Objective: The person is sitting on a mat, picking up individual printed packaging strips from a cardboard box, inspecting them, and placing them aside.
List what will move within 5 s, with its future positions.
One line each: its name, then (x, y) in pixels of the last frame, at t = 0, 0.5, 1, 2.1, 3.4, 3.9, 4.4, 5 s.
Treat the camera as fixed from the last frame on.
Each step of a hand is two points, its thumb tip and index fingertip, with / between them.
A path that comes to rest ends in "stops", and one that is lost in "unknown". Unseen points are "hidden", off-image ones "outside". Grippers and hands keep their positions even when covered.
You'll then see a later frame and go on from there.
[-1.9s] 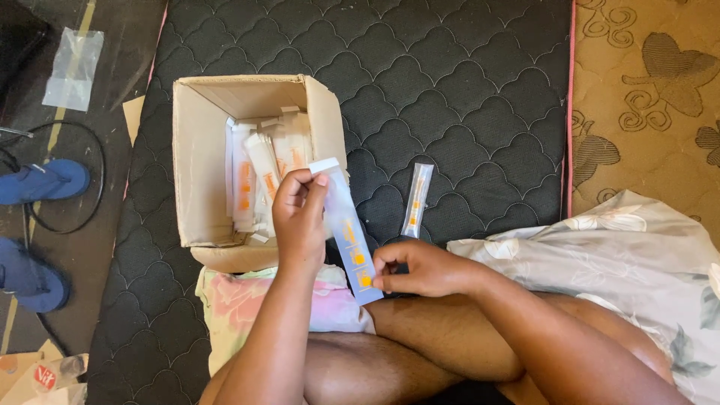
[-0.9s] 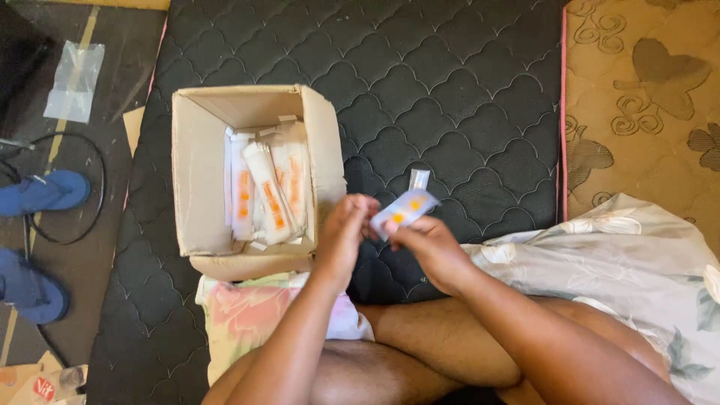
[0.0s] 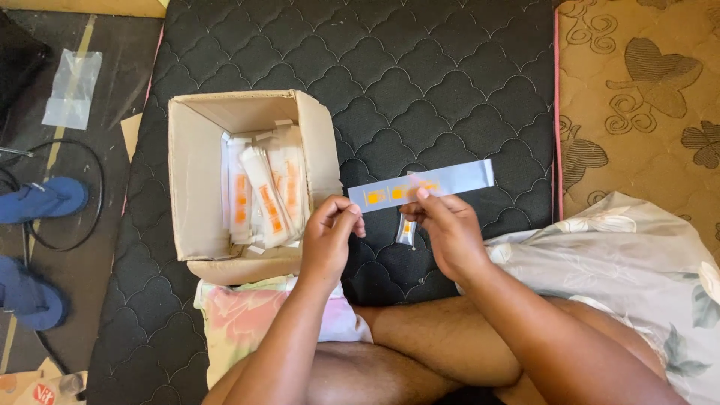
translucent sleeve with orange print: (421, 186) (404, 175) (400, 175) (385, 235) (356, 261) (403, 202) (412, 182) (399, 180)
left hand: (356, 206)/(359, 216) (334, 198)/(340, 202) (327, 193)/(325, 191) (373, 215)/(379, 221) (324, 193)/(331, 196) (378, 216)/(375, 197) (355, 207)/(355, 194) (341, 202)/(342, 190)
right hand: (421, 192)/(418, 203) (459, 172)/(450, 183) (454, 175)/(447, 186) (391, 213)/(392, 233) (365, 311)/(374, 315) (394, 214)/(396, 238) (415, 192)/(415, 203) (465, 169)/(457, 170)

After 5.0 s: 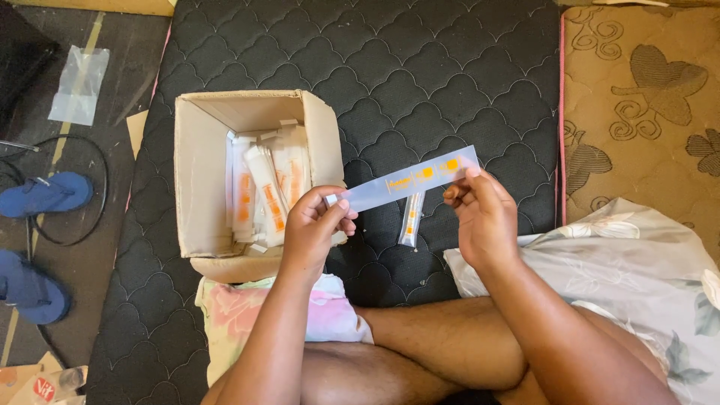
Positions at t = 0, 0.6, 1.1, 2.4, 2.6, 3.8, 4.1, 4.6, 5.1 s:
translucent sleeve with orange print: (404, 182) (403, 172) (428, 203) (404, 176) (404, 176) (358, 245) (335, 237) (344, 237) (426, 197)
left hand: (346, 202)/(347, 190) (347, 201)/(351, 192) (378, 219)/(376, 198) (342, 197)/(343, 192) (342, 196)/(343, 192) (347, 190)/(348, 192) (315, 177)/(317, 183) (334, 180)/(331, 182) (389, 213)/(397, 223)
right hand: (470, 172)/(462, 173) (462, 175)/(451, 174) (403, 205)/(398, 212) (469, 169)/(465, 164) (469, 168)/(465, 163) (371, 256)/(370, 264) (368, 296)/(368, 296) (364, 303)/(363, 307) (393, 214)/(385, 223)

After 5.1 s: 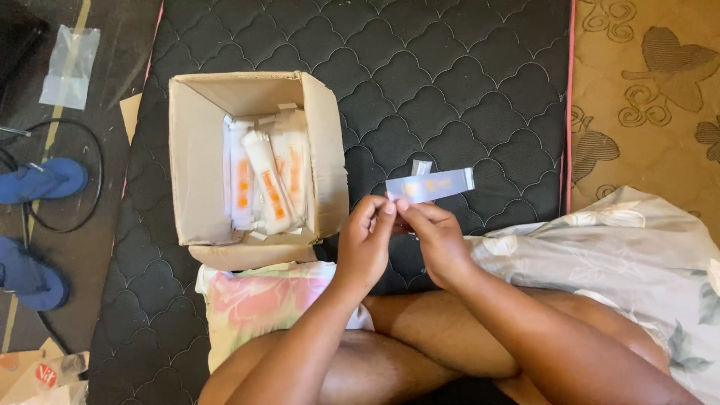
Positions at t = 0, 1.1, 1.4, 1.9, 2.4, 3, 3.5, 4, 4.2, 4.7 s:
translucent sleeve with orange print: (430, 186) (417, 157) (414, 157) (396, 211) (384, 221) (360, 239) (363, 242) (420, 184) (414, 176) (407, 161)
left hand: (392, 202)/(399, 212) (344, 186)/(350, 192) (337, 183)/(338, 182) (380, 200)/(383, 196) (364, 190)/(367, 190) (322, 173)/(328, 173) (329, 175)/(333, 175) (386, 204)/(383, 191) (369, 197)/(370, 187) (346, 184)/(348, 179)
right hand: (396, 202)/(388, 212) (473, 156)/(466, 152) (468, 159)/(461, 154) (400, 207)/(398, 193) (383, 225)/(386, 233) (375, 284)/(377, 286) (378, 293)/(381, 294) (400, 199)/(401, 221) (414, 187)/(412, 203) (473, 153)/(468, 151)

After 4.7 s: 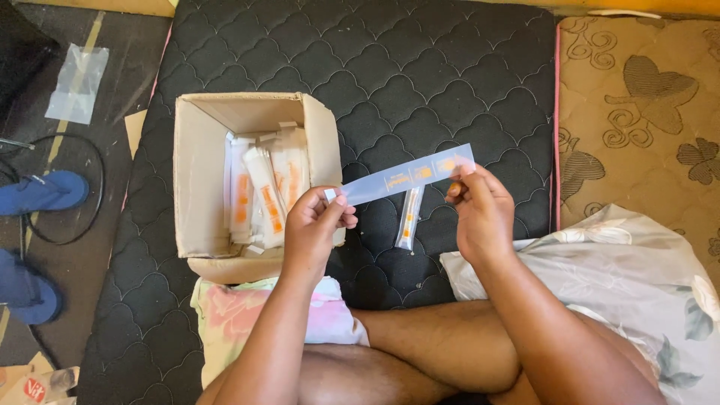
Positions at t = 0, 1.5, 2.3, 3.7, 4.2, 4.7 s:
translucent sleeve with orange print: (402, 178) (423, 199) (392, 173) (390, 193) stops
narrow white packet with orange print: (408, 216) (408, 216) (408, 216) (406, 219) (453, 171) (413, 194)
left hand: (342, 199)/(344, 194) (379, 216)/(378, 211) (331, 196)/(331, 190) (398, 242)/(381, 211) (398, 242)/(379, 212) (399, 221)/(394, 202)
right hand: (464, 171)/(459, 169) (397, 210)/(400, 218) (456, 169)/(455, 163) (401, 223)/(423, 201) (455, 195)/(464, 171) (413, 204)/(415, 183)

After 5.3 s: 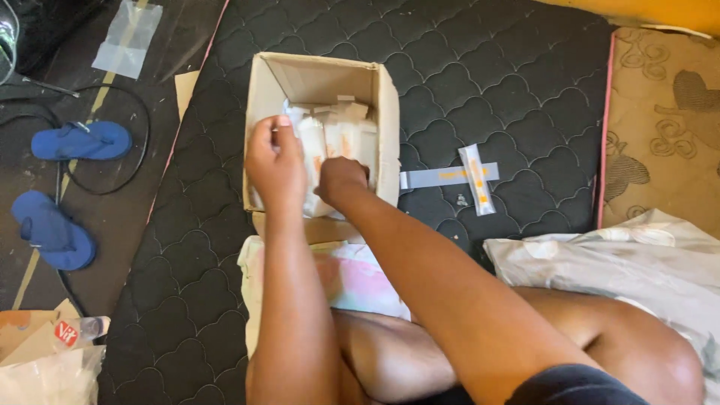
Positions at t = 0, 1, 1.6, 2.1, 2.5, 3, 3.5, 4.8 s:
translucent sleeve with orange print: hidden (444, 168) (464, 183) (491, 179) (470, 165) (463, 159) (461, 175) (417, 184)
left hand: (286, 121)/(287, 119) (421, 160)/(427, 161) (448, 179)/(445, 182) (456, 187)/(452, 185) (436, 175)/(428, 170) (422, 166)/(416, 163) (455, 166)/(449, 164) (403, 134)/(407, 140)
right hand: (320, 189)/(331, 183) (505, 162)/(497, 155) (447, 191)/(446, 199) (477, 188)/(475, 196) (504, 172)/(498, 173) (532, 162)/(524, 155) (493, 178)/(498, 161) (444, 244)/(442, 249)

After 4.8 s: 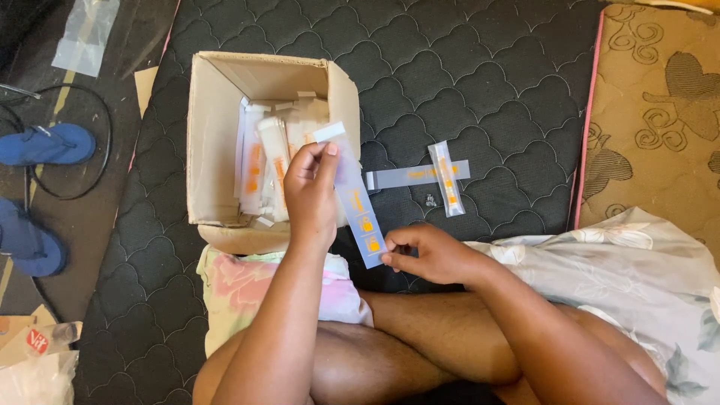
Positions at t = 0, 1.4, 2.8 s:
translucent sleeve with orange print: (354, 198) (445, 170) (421, 204)
left hand: (332, 146)/(339, 152) (394, 189)/(399, 200) (401, 184)/(404, 179)
right hand: (388, 260)/(386, 265) (449, 181)/(439, 190) (448, 177)/(446, 166)

